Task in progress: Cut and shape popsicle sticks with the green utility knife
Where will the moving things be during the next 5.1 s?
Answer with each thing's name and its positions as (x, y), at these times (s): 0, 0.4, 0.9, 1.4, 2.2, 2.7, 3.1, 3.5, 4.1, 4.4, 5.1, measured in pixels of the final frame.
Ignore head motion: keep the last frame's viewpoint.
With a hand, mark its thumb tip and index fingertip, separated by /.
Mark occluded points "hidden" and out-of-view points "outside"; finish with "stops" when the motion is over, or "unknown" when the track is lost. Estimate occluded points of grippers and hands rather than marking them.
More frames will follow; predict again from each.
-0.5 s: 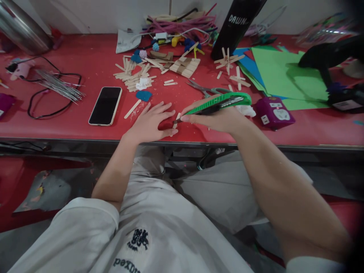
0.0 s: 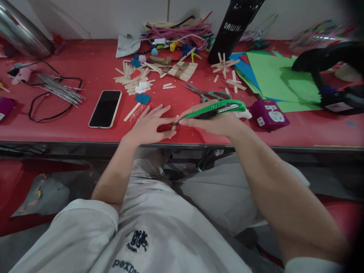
green utility knife: (212, 111) (209, 111) (209, 110) (210, 117) (224, 120) (224, 118) (225, 116) (225, 113) (222, 114) (217, 105) (219, 99)
left hand: (175, 133)/(177, 121) (176, 133)/(176, 120) (120, 107)/(102, 95) (115, 107)/(99, 98) (89, 112)/(97, 110) (86, 112)/(95, 109) (87, 112)/(96, 113) (90, 113)/(97, 111) (162, 131)/(166, 116) (175, 134)/(175, 110) (180, 132)/(180, 115)
right hand: (180, 121)/(181, 122) (180, 123)/(179, 122) (179, 124)/(176, 124) (182, 125)/(182, 124) (204, 120)/(204, 127) unknown

